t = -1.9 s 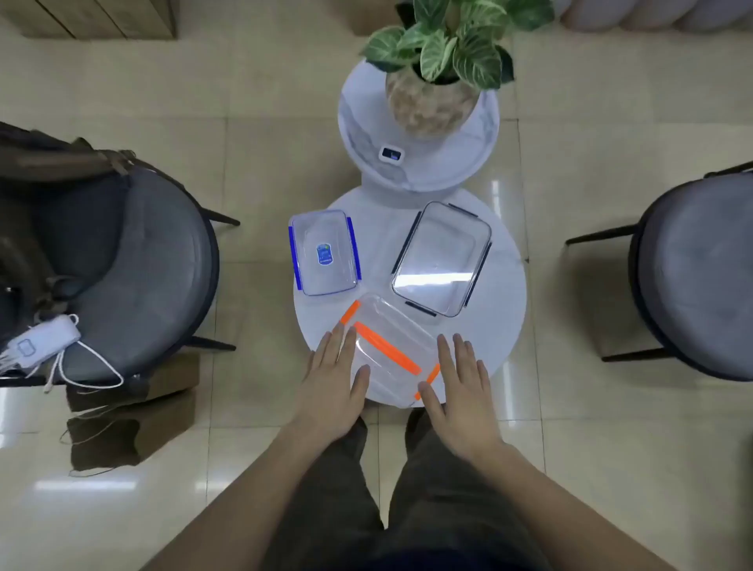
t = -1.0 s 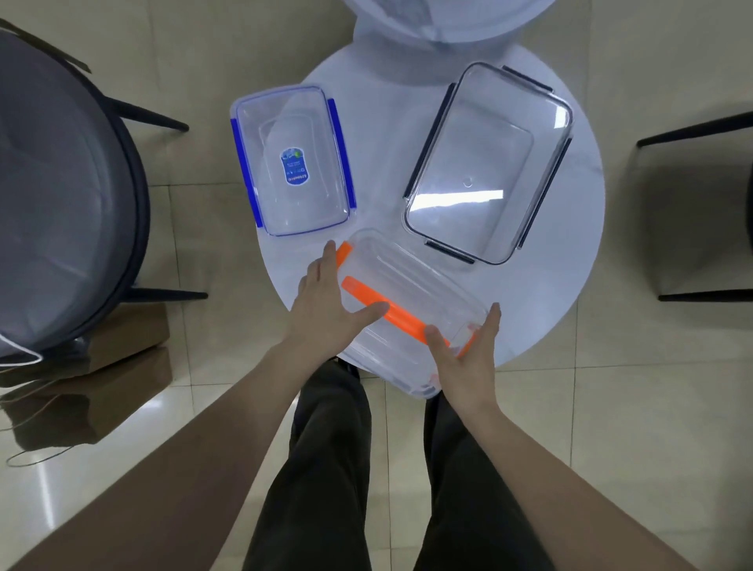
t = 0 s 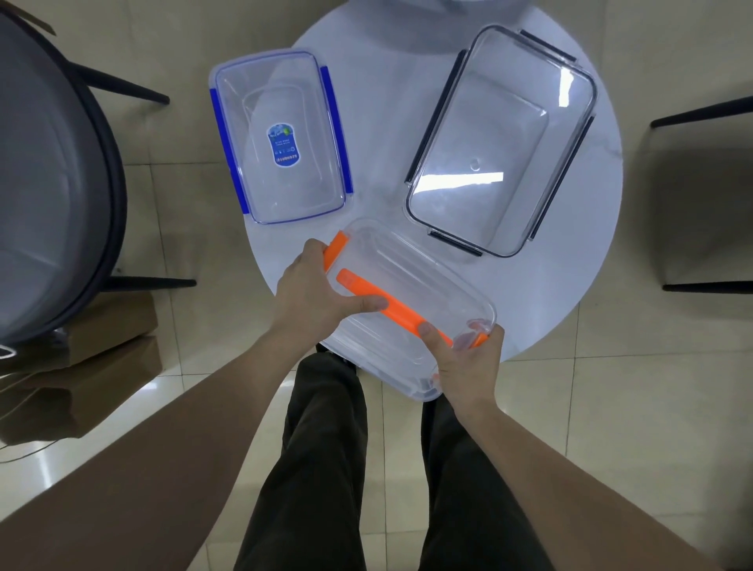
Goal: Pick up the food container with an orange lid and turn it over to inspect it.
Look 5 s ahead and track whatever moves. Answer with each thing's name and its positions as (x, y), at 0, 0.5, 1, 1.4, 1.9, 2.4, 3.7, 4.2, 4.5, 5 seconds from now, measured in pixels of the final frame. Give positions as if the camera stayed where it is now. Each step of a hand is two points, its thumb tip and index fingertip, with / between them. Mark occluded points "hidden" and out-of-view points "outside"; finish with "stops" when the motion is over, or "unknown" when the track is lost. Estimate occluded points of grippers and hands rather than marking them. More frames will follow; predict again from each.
clear container with orange handle and latches: (398, 310) (397, 310) (408, 321) (461, 252) (515, 196) (531, 193) (558, 158) (566, 132) (563, 94) (556, 115)
left hand: (386, 297)/(336, 259) (387, 293)/(337, 255) (394, 301)/(330, 262) (435, 223)/(360, 192) (482, 152)/(418, 147) (457, 138)/(405, 183) (494, 187)/(433, 160) (491, 147)/(475, 147) (499, 103)/(474, 122) (502, 118)/(467, 131)
right hand: (416, 324)/(461, 323) (419, 324)/(463, 323) (443, 327)/(493, 315) (504, 260)/(560, 246) (567, 196)/(627, 182) (656, 155)/(668, 148) (606, 198)/(614, 174) (605, 178)/(610, 153) (611, 126)/(590, 114) (595, 150)/(571, 143)

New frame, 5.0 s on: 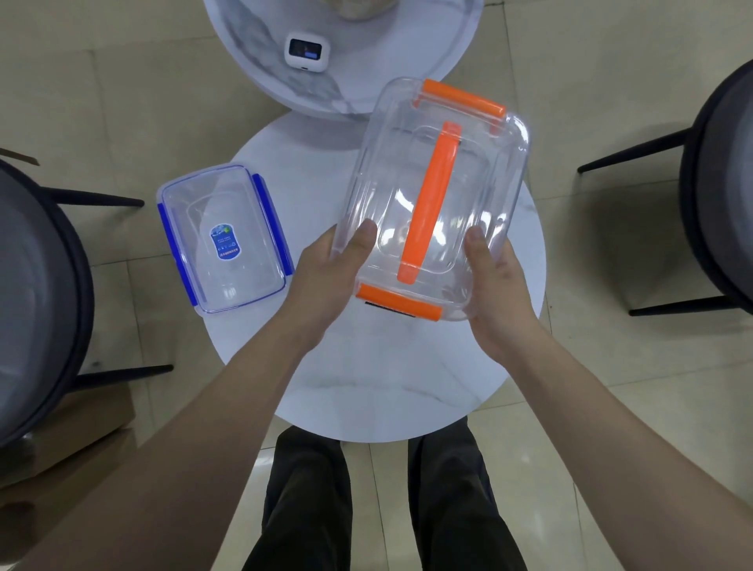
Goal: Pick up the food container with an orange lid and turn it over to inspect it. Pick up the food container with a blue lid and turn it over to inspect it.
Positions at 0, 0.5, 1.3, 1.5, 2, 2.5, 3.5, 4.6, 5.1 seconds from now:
clear container with blue latches and label: (225, 239) (225, 239) (225, 239) (225, 239) (225, 239) (225, 239) (231, 239) (91, 301) hidden
left hand: (376, 214)/(370, 217) (368, 216)/(370, 221) (321, 335)/(313, 317) (327, 378)/(310, 341) (272, 377)/(236, 326) (226, 300)/(174, 255) (237, 264)/(198, 261) (78, 368)/(57, 318) unknown
right hand: (468, 225)/(462, 216) (471, 222)/(470, 211) (462, 343)/(459, 328) (388, 395)/(403, 353) (295, 383)/(318, 316) (234, 303)/(262, 234) (249, 269)/(279, 250) (148, 351)/(219, 276) unknown

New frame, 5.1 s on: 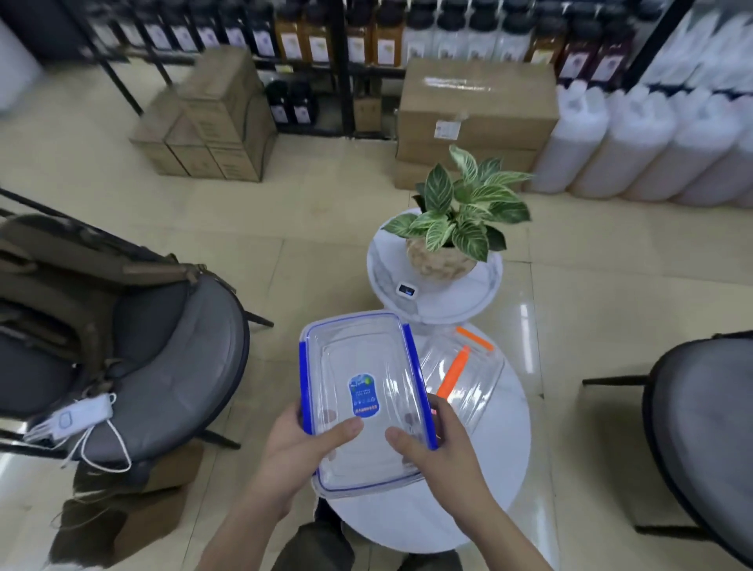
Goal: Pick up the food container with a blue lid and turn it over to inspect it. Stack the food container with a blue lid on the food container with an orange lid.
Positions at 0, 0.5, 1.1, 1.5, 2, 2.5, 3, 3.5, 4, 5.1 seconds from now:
clear container with blue latches and label: (364, 400) (389, 389) (436, 374) (452, 370) (462, 371) stops
left hand: (366, 435)/(344, 403) (381, 413)/(360, 389) (400, 406)/(387, 375) (417, 399)/(404, 371) (427, 393)/(421, 381) (421, 391)/(422, 381) (421, 394)/(412, 378) (416, 387)/(406, 376) (412, 383)/(405, 374) (398, 409)/(396, 405)
right hand: (386, 433)/(408, 399) (411, 419)/(435, 392) (434, 412)/(462, 406) (446, 422)/(477, 410) (464, 413)/(485, 405) (465, 418)/(472, 409) (466, 414)/(476, 408) (469, 418)/(476, 410) (473, 417)/(479, 412) (455, 434)/(460, 432)

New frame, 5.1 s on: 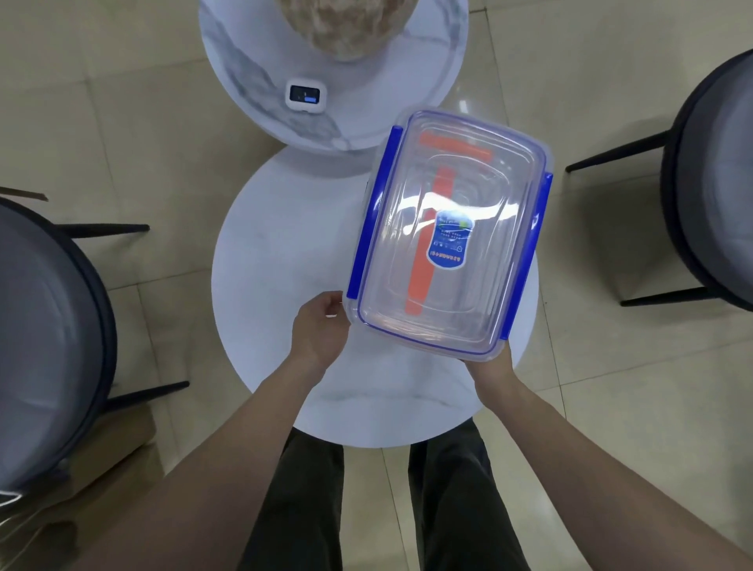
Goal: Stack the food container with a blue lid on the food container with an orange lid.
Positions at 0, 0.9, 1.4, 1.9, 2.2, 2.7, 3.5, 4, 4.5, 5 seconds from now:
clear container with orange handle and latches: (432, 239) (432, 239) (442, 244) (478, 242) (481, 240) (482, 246) (508, 244) (535, 197) (543, 167) (543, 161)
clear container with blue latches and label: (451, 234) (451, 234) (477, 233) (527, 232) (536, 230) (540, 231) (577, 235) (604, 178) (605, 143) (606, 130)
clear container with black latches: hidden (402, 250) (411, 253) (427, 256) (427, 257) (429, 255) (451, 246) (477, 205) (484, 186) (490, 182)
left hand: (356, 308)/(352, 303) (364, 315)/(351, 307) (366, 313)/(363, 315) (403, 333)/(398, 337) (377, 321)/(372, 322) (377, 242)/(369, 245) (399, 211)/(385, 218) (413, 199)/(395, 208) (417, 184)/(399, 196) (423, 177)/(408, 189)
right hand: (453, 315)/(460, 310) (438, 323)/(445, 315) (435, 335)/(433, 332) (471, 331)/(472, 323) (424, 365)/(420, 364) (398, 324)/(386, 332) (433, 321)/(422, 330) (480, 288)/(469, 299) (495, 265)/(485, 277) (498, 259)/(489, 272)

